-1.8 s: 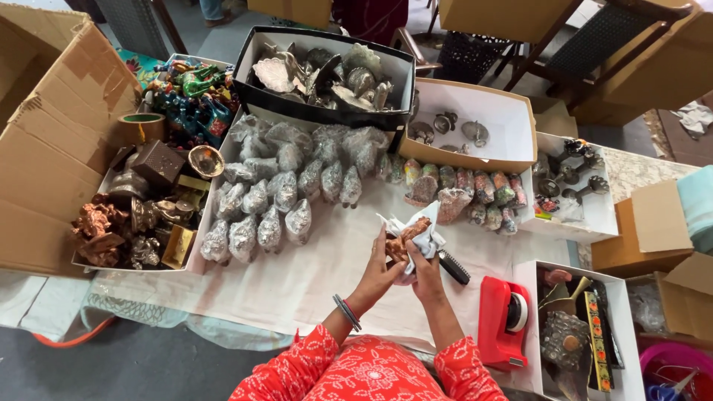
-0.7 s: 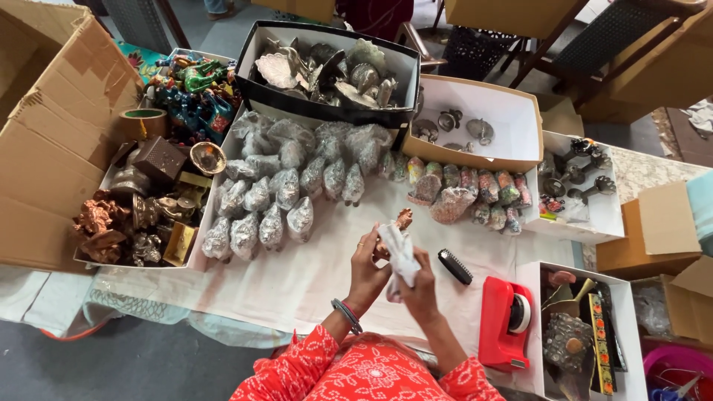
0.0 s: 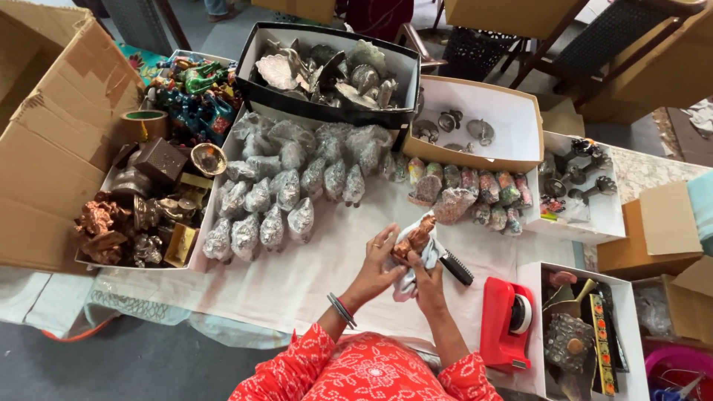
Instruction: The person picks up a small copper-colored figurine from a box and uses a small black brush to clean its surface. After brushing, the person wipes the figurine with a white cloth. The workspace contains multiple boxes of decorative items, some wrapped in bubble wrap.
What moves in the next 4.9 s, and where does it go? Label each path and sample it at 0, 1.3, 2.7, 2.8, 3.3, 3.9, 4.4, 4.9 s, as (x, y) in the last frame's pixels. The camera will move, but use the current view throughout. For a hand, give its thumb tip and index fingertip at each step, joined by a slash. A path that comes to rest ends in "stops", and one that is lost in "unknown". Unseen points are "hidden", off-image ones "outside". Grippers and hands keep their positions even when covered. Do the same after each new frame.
small copper figurine: (413, 241) (380, 236) (391, 248) (397, 254) (405, 261) (399, 249) (402, 246) (408, 245)
white cloth: (417, 261) (400, 251) (414, 250) (415, 240) (420, 259) (420, 259) (422, 250) (425, 247)
left hand: (404, 270)/(398, 227) (389, 231)/(389, 227) (390, 233)/(396, 242) (398, 239)/(401, 245) (403, 250)/(404, 253) (381, 232)/(390, 241) (389, 241)/(395, 246) (391, 239)/(400, 245)
right hand: (412, 255)/(408, 244) (396, 273)/(403, 253) (430, 256)/(434, 250) (409, 252)/(419, 239) (406, 245)/(403, 249) (426, 259)/(431, 257) (423, 242)/(426, 243) (427, 243)/(433, 243)

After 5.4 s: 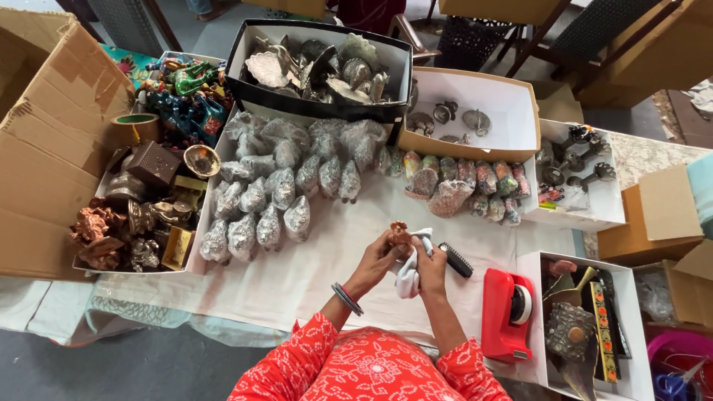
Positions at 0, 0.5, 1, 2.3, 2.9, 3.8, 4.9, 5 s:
white cloth: (413, 263) (412, 246) (406, 255) (424, 235) (425, 239) (423, 257) (420, 245) (450, 237)
left hand: (402, 246)/(406, 238) (401, 244)/(405, 241) (379, 230)/(394, 233) (409, 263)/(412, 245) (408, 260)/(391, 221) (406, 259)/(386, 219) (398, 257)/(383, 223) (399, 255)/(399, 235)
right hand: (416, 239)/(412, 244) (426, 235)/(418, 234) (394, 262)/(402, 249) (425, 241)/(428, 231) (426, 237)/(420, 237) (418, 262)/(423, 264) (424, 258)/(432, 243) (449, 246)/(452, 240)

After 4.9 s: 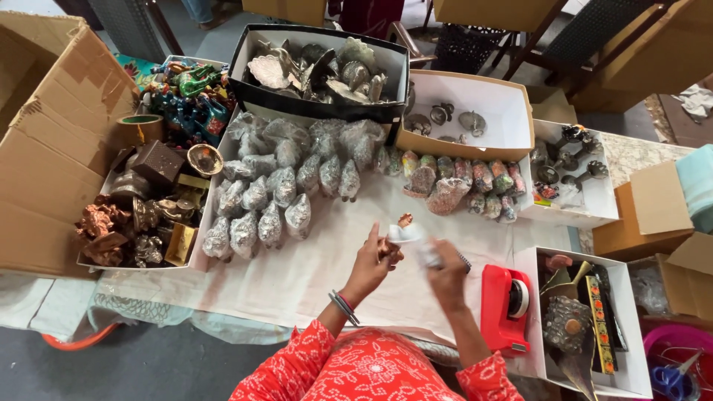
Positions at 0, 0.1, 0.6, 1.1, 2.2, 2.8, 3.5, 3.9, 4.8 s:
small copper figurine: (396, 241) (394, 236) (400, 244) (407, 247) (386, 231) (395, 231) (398, 231) (394, 229) (381, 224)
white cloth: (416, 241) (445, 233) (425, 225) (444, 214) (426, 251) (402, 237) (421, 238) (413, 251) (391, 254)
left hand: (394, 253)/(379, 220) (395, 251)/(395, 232) (399, 256)/(406, 243) (405, 262)/(410, 248) (385, 242)/(387, 232) (393, 250)/(395, 232) (395, 248)/(398, 231) (384, 235)/(392, 224) (375, 230)/(387, 227)
right hand: (420, 253)/(428, 239) (444, 241)/(447, 236) (419, 227)/(417, 225) (437, 214)/(439, 212) (430, 262)/(421, 248) (412, 251)/(401, 233) (423, 240)/(423, 228) (407, 250)/(405, 240) (388, 273)/(386, 261)

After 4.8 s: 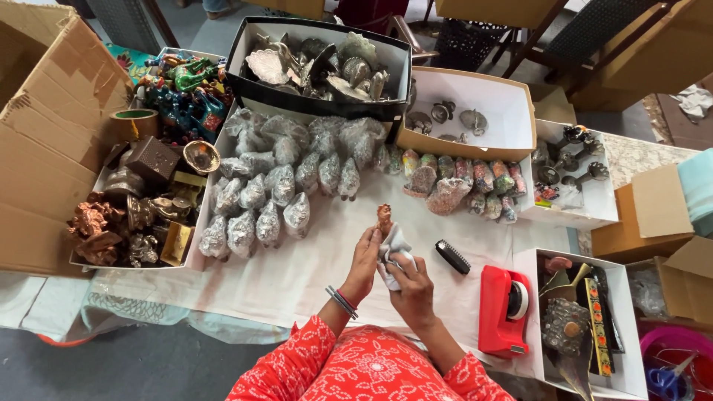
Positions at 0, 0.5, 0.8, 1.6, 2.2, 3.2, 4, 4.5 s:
small copper figurine: (383, 224) (383, 229) (379, 225) (390, 236) (386, 244) hidden (381, 248) (384, 256)
white cloth: (393, 255) (402, 247) (395, 251) (404, 256) (417, 257) (395, 236) (396, 266) (401, 275)
left hand: (377, 231)/(389, 227) (378, 233)/(386, 226) (377, 236)/(382, 225) (397, 239)/(386, 222) (389, 237)/(404, 231) (377, 227)/(400, 238) (379, 231)/(395, 221) (393, 244)/(399, 219)
right hand: (390, 274)/(388, 262) (393, 265)/(404, 246) (388, 274)/(388, 254) (400, 256)/(403, 247) (437, 256)/(429, 250) (391, 257)/(399, 234) (377, 274)/(394, 247) (377, 287)/(383, 260)

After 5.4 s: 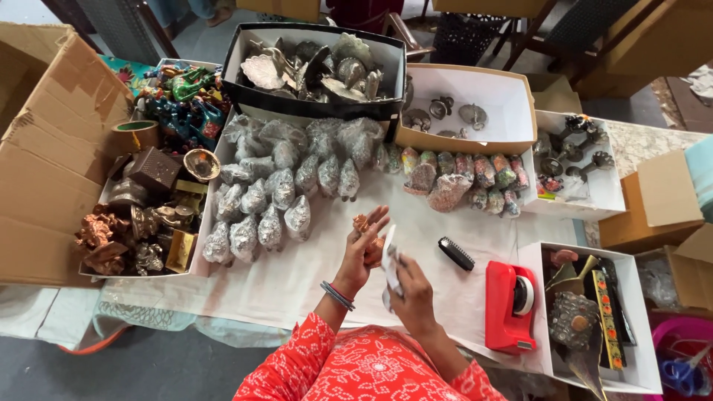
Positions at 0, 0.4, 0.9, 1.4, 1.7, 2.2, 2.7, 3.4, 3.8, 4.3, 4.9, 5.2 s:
small copper figurine: (368, 241) (374, 247) (380, 252) (385, 257) (381, 242) (389, 248) (397, 253) (396, 247) (392, 244) (388, 252) (383, 246) (387, 237)
white cloth: (390, 264) (398, 252) (379, 261) (403, 267) (387, 268) (393, 247) (413, 238) (413, 246) (420, 231) (404, 227) (405, 245) (431, 238)
left hand: (373, 227)/(380, 208) (351, 224)/(382, 216) (352, 227)/(387, 220) (367, 229)/(399, 224) (368, 231)/(388, 224) (374, 232)/(398, 246) (377, 238)/(387, 246) (402, 260)/(399, 243) (402, 262)/(395, 244) (402, 262)/(392, 243) (391, 251)/(392, 239) (390, 250)/(393, 237)
right hand: (391, 281)/(395, 256) (403, 269)/(407, 256) (387, 281)/(378, 257) (402, 266)/(401, 248) (398, 285)/(392, 260) (388, 253)/(396, 231) (417, 237)/(414, 230) (414, 248)/(417, 232) (427, 240)/(432, 224) (414, 247)/(403, 227) (416, 268)/(405, 251) (432, 245)/(435, 236)

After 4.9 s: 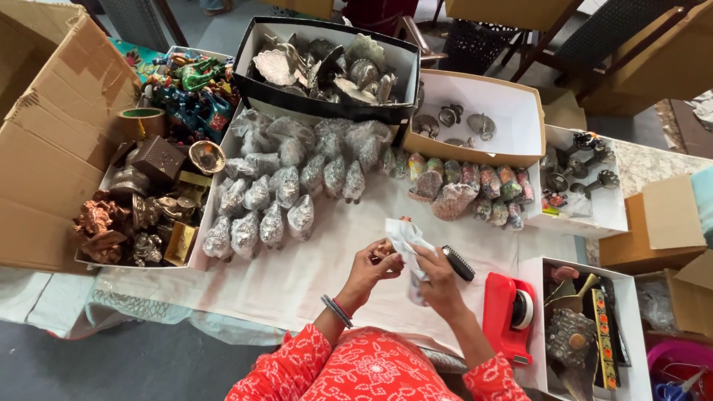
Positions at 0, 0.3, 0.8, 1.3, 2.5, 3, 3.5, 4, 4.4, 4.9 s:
small copper figurine: (388, 250) (393, 240) (395, 243) (405, 245) (396, 234) (403, 237) stops
white cloth: (410, 250) (436, 244) (415, 253) (436, 237) (425, 251) (449, 257) (427, 262) (415, 272) (452, 259) (439, 258)
left hand: (396, 255)/(397, 243) (395, 254)/(398, 241) (399, 259)/(399, 237) (403, 259)/(407, 239) (410, 260)/(400, 226) (411, 261)/(410, 238) (416, 266)/(409, 231) (411, 263)/(403, 225) (415, 269)/(412, 237) (415, 270)/(413, 236)
right hand: (419, 274)/(410, 256) (437, 251)/(440, 242) (408, 241)/(416, 230) (437, 232)/(441, 220) (425, 261)/(420, 243) (446, 273)/(443, 258) (420, 268)/(421, 254) (408, 277)/(411, 262) (451, 254)/(462, 246) (433, 255)/(440, 243)

